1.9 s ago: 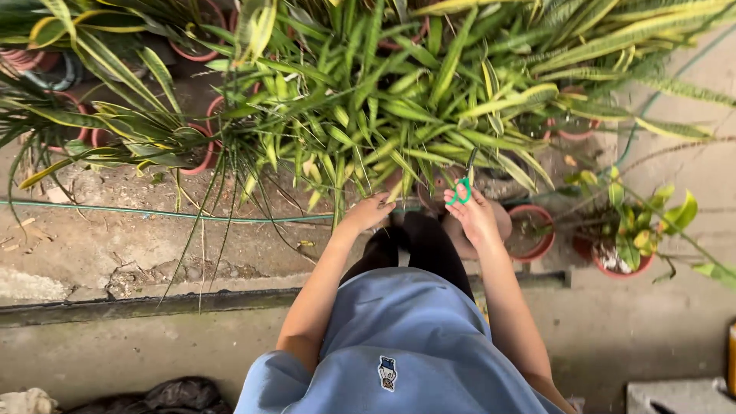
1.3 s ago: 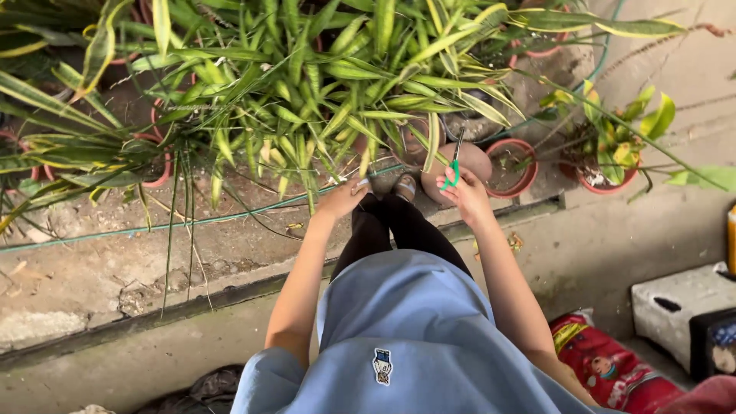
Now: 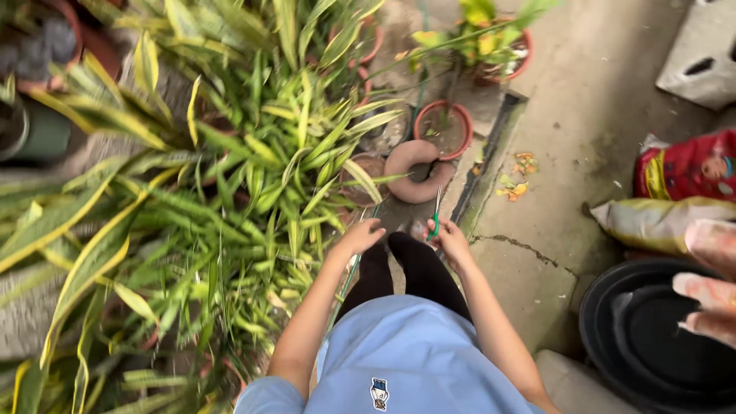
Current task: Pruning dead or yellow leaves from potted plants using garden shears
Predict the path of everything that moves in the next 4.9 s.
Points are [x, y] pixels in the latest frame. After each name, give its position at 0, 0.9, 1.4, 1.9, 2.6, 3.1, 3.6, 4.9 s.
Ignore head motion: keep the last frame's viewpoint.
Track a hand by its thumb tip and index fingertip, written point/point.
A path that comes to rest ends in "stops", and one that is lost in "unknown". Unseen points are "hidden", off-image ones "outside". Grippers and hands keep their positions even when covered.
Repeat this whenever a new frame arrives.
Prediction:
green-handled scissors: [435, 221] [592, 226] [632, 162] [690, 96] outside outside outside outside
left hand: [384, 230]/[380, 220] [521, 214]/[513, 207] [566, 157]/[556, 152] [623, 141]/[609, 134] [632, 28]/[623, 27] outside outside outside
right hand: [428, 219]/[433, 219] [591, 223]/[585, 224] [631, 157]/[624, 161] [684, 100]/[682, 98] outside outside outside outside

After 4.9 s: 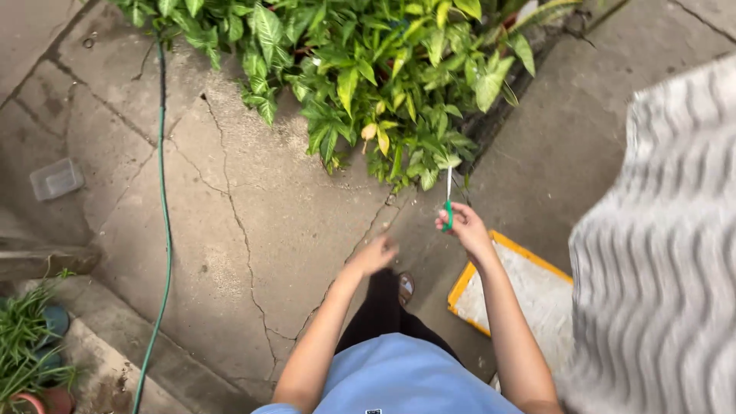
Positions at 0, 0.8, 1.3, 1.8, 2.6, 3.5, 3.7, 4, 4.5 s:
green-handled scissors: [447, 206] [448, 128] [420, 113] [395, 127] [401, 144] [398, 149] [401, 149] [411, 169] [374, 173]
withered yellow-brown three-lobed leaf: [375, 136] [375, 136] [375, 136] [383, 146] [389, 152] [389, 159] [379, 161] [348, 198] [362, 204]
left hand: [398, 248]/[392, 241] [399, 178]/[394, 180] [381, 118]/[381, 116] [375, 128]/[374, 128] [383, 145]/[378, 145] [384, 151]/[380, 150] [372, 157]/[368, 157] [345, 193]/[342, 195] [343, 167]/[333, 169]
right hand: [439, 213]/[446, 205] [444, 133]/[448, 134] [419, 119]/[421, 115] [396, 134]/[395, 128] [403, 149]/[402, 148] [403, 155]/[400, 151] [402, 156]/[401, 150] [411, 176]/[411, 171] [376, 180]/[373, 174]

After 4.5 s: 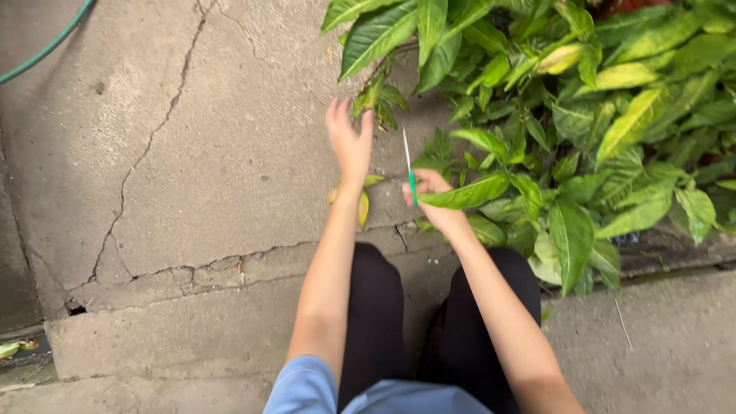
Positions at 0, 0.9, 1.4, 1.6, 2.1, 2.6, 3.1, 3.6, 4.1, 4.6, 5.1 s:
green-handled scissors: [411, 173] [449, 132] [439, 143] [441, 141] [440, 139] [435, 150] [424, 175] [425, 175] [420, 178] [438, 177] [461, 174]
green leaf with yellowed lobes: hidden [382, 117] [380, 120] [380, 122] [386, 107] [325, 142] [314, 144] stops
curled pale yellow leaf: [560, 59] [560, 59] [560, 59] [560, 59] [560, 59] [560, 59] [560, 59] [560, 59] [560, 59] [560, 59] [532, 54]
left hand: [370, 111]/[350, 98] [421, 123]/[403, 83] [413, 127]/[412, 114] [416, 124]/[417, 116] [414, 119]/[416, 118] [329, 140]/[328, 135] [469, 92]/[472, 77] [515, 43]/[529, 5] [471, 92]/[484, 78] [524, 101]/[534, 80] [546, 61]/[539, 59]
right hand: [401, 188]/[408, 172] [454, 142]/[447, 135] [438, 156]/[439, 145] [440, 153]/[442, 145] [438, 154]/[438, 142] [436, 162]/[440, 166] [424, 182]/[425, 167] [430, 184]/[426, 167] [422, 188]/[429, 190] [429, 184]/[429, 179] [465, 178]/[458, 176]

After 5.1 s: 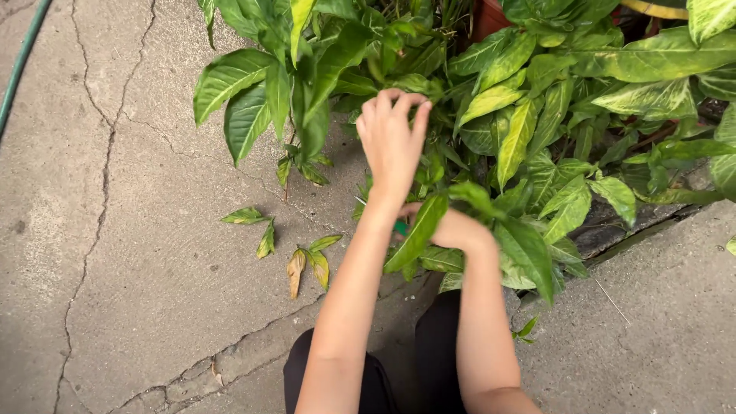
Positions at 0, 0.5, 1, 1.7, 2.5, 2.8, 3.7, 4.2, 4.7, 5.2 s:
green-handled scissors: [394, 223] [507, 299] [456, 164] [453, 179] [380, 217] [436, 164] [430, 142] [410, 156] [391, 174] [389, 172]
curled pale yellow leaf: [412, 101] [398, 110] [402, 126] [402, 159] [286, 249] stops
small dark green leaf: hidden hidden hidden hidden hidden hidden hidden [348, 129] [348, 144] [349, 147]
left hand: [427, 104]/[421, 103] [412, 110]/[409, 110] [422, 126]/[414, 128] [421, 171]/[417, 169] [320, 221]/[301, 210] [413, 185]/[401, 164] [382, 76]/[382, 63] [349, 134]/[336, 125] [354, 150]/[347, 141] [356, 158]/[352, 147]
right hand: [398, 228]/[393, 225] [522, 328]/[497, 291] [453, 180]/[452, 167] [457, 198]/[454, 187] [391, 240]/[375, 218] [431, 189]/[433, 159] [424, 166]/[425, 141] [405, 183]/[406, 150] [392, 193]/[387, 177] [391, 194]/[388, 173]

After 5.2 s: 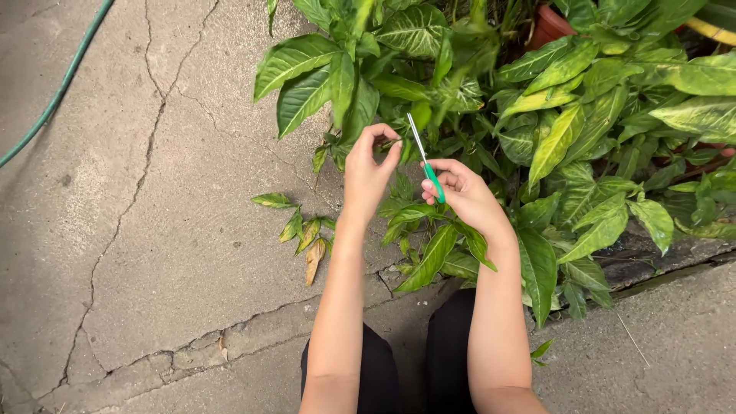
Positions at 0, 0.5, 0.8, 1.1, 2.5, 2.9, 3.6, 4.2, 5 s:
green-handled scissors: [425, 164] [411, 181] [406, 178] [429, 172] [629, 273] [630, 261] [611, 285] [591, 276] [559, 284]
small dark green leaf: [385, 141] [289, 208] [315, 224] stops
left hand: [398, 145]/[396, 134] [287, 200]/[273, 172] [309, 155]/[283, 119] [376, 139]/[354, 110] [495, 291]/[502, 272] [509, 234]/[520, 202] outside [590, 49]/[735, 106] [438, 87]/[461, 45]
right hand: [425, 186]/[424, 166] [414, 203]/[410, 180] [408, 199]/[405, 175] [428, 198]/[429, 166] [615, 298]/[622, 265] [611, 284]/[628, 250] [598, 313]/[601, 278] [580, 303]/[581, 271] [551, 308]/[553, 278]

